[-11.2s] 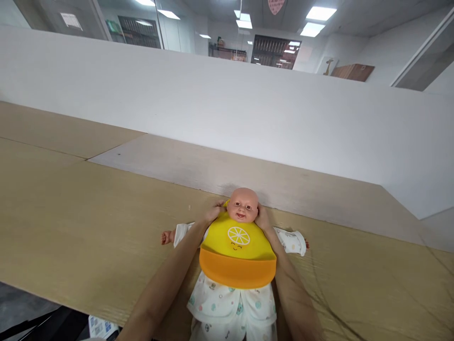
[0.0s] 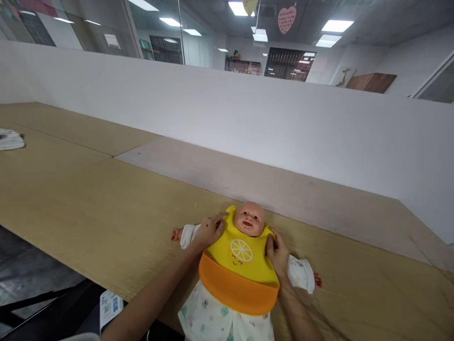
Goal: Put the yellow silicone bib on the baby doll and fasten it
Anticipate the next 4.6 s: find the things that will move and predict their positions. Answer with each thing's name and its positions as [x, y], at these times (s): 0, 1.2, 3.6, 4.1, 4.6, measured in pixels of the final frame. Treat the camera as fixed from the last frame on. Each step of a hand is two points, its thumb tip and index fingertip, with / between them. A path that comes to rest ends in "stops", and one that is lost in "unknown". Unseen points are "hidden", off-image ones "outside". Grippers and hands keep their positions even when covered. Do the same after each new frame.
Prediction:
yellow silicone bib with orange pocket: [240, 261] [242, 238] [243, 242] stops
left hand: [221, 222]/[227, 215] [223, 209]/[227, 202] [233, 200]/[234, 204] [231, 205]/[236, 205] [232, 208]/[239, 201]
right hand: [269, 237]/[268, 230] [265, 217]/[264, 215] [270, 208]/[270, 207] unknown

